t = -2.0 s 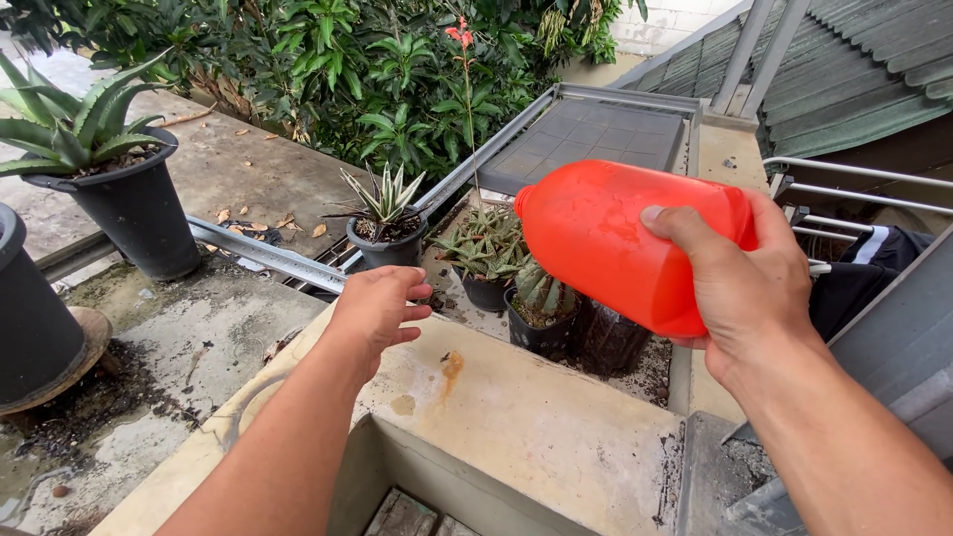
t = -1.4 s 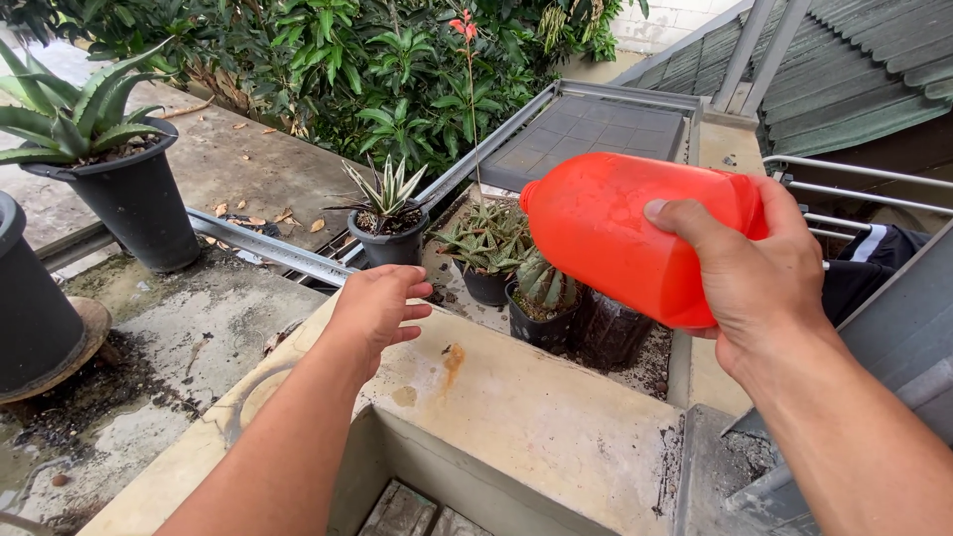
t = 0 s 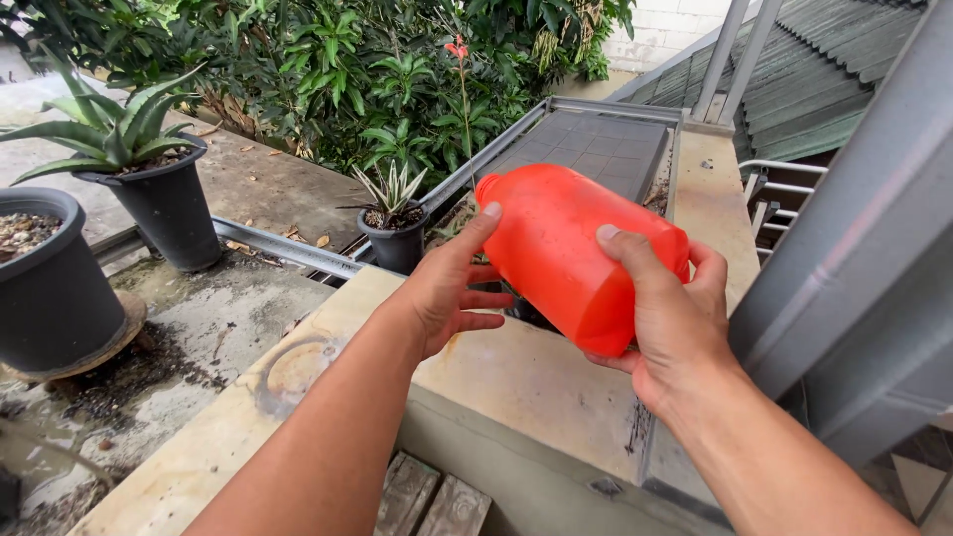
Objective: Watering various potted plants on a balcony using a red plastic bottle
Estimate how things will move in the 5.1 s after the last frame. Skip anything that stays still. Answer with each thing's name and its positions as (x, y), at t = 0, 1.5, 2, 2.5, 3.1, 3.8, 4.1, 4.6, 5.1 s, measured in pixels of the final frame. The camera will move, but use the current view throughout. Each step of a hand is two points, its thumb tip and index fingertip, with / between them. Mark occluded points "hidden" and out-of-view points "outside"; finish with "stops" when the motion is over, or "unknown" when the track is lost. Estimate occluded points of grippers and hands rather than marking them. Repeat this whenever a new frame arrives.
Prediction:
red plastic bottle: (578, 253) (506, 345) (500, 339) (505, 335) (508, 322) (505, 308) (504, 300) (501, 297) (505, 285)
left hand: (494, 209)/(507, 239) (435, 300)/(479, 314) (431, 293)/(475, 316) (439, 290)/(479, 315) (442, 282)/(483, 304) (440, 271)/(484, 303) (438, 265)/(479, 302) stops
right hand: (611, 231)/(659, 236) (505, 305)/(592, 343) (499, 293)/(580, 336) (504, 287)/(584, 330) (501, 268)/(587, 312) (491, 252)/(579, 288) (484, 243)/(577, 273) (478, 241)/(570, 270) (482, 227)/(577, 248)

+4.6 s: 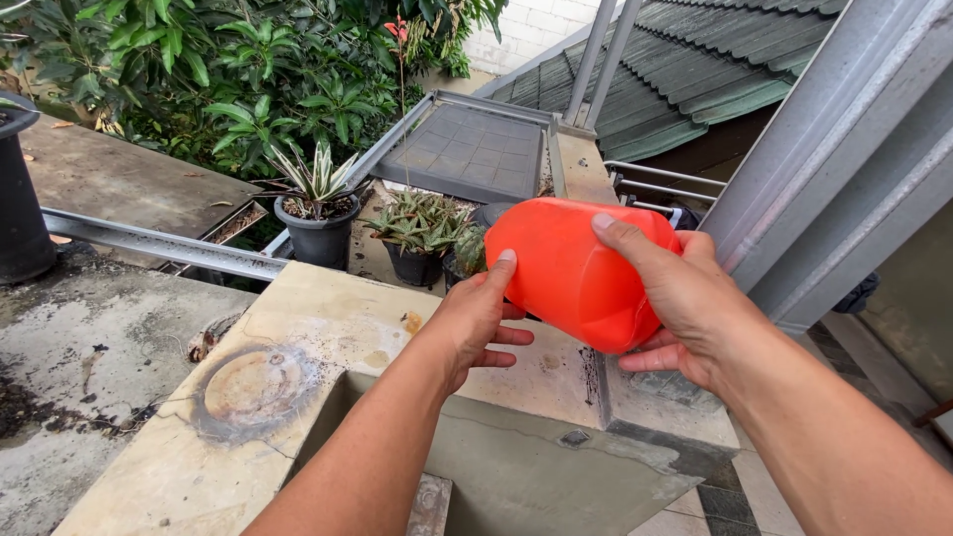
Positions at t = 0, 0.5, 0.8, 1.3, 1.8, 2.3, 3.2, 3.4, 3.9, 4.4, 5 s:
red plastic bottle: (579, 271) (580, 261) (576, 252) (566, 215) (581, 227) (587, 225) (602, 252) (613, 267) (490, 287) (263, 376) hidden
left hand: (508, 249)/(518, 281) (508, 245)/(519, 279) (501, 236)/(518, 268) (490, 212)/(511, 245) (504, 234)/(533, 271) (509, 242)/(543, 273) (529, 232)/(512, 223) (549, 256)/(509, 216) (475, 326)/(419, 260) outside/(165, 402) unknown
right hand: (605, 218)/(642, 242) (607, 207)/(644, 224) (605, 196)/(639, 214) (591, 151)/(614, 171) (601, 171)/(630, 184) (595, 175)/(628, 184) (654, 250)/(683, 246) (660, 311)/(682, 290) (565, 351)/(543, 293) (403, 469)/(379, 340) unknown

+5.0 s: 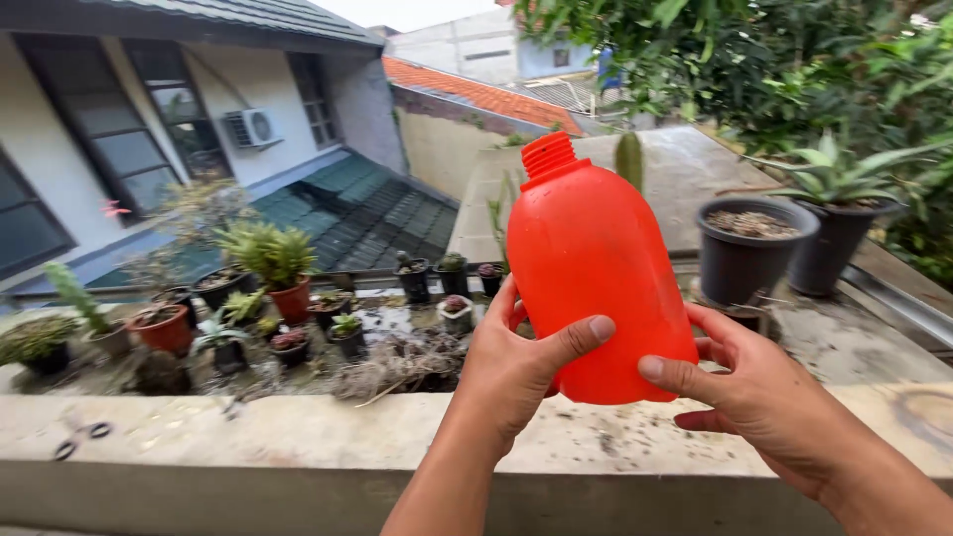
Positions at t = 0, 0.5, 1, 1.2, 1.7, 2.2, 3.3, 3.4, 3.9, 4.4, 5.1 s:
red plastic bottle: (596, 277) (318, 328) outside outside outside hidden hidden hidden hidden hidden hidden
left hand: (607, 318)/(563, 269) (214, 426)/(283, 304) unknown
right hand: (645, 357)/(646, 308) (365, 287)/(381, 263) outside outside outside unknown

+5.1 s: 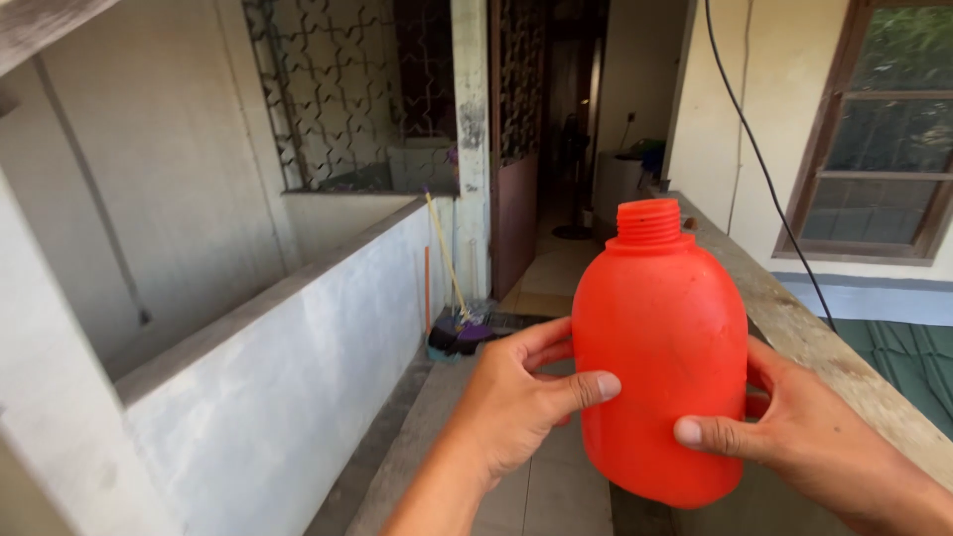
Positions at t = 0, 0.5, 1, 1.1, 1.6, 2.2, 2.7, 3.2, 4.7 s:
red plastic bottle: (660, 360) (596, 267) (596, 201) (594, 190) (578, 173) (576, 162) (576, 151) (590, 141) (674, 141)
left hand: (613, 377)/(592, 318) (553, 268)/(553, 245) (568, 201)/(563, 192) (568, 187)/(560, 182) (556, 169)/(557, 167) (556, 158)/(562, 156) (560, 148)/(565, 148) (579, 130)/(588, 131) (648, 177)/(641, 175)
right hand: (671, 421)/(672, 356) (598, 305)/(608, 275) (600, 226)/(605, 206) (601, 215)/(604, 198) (581, 191)/(585, 181) (577, 177)/(587, 170) (574, 163)/(581, 155) (599, 151)/(605, 146) (672, 136)/(683, 141)

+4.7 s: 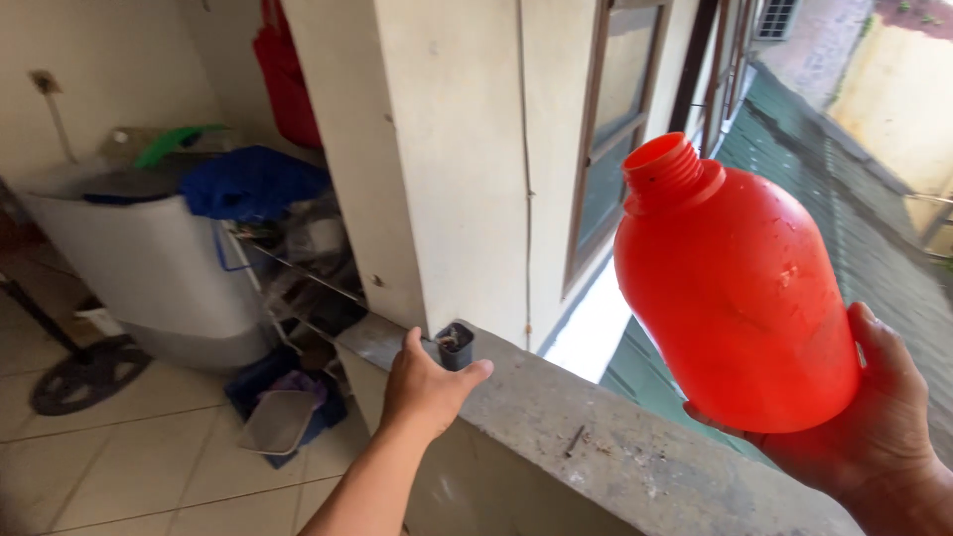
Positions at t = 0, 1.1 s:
red plastic bottle: (733, 290) outside
small black square plant pot: (456, 345) (672, 231)
left hand: (488, 363)/(410, 332) (707, 231)/(670, 214)
right hand: (851, 309)/(763, 281) outside

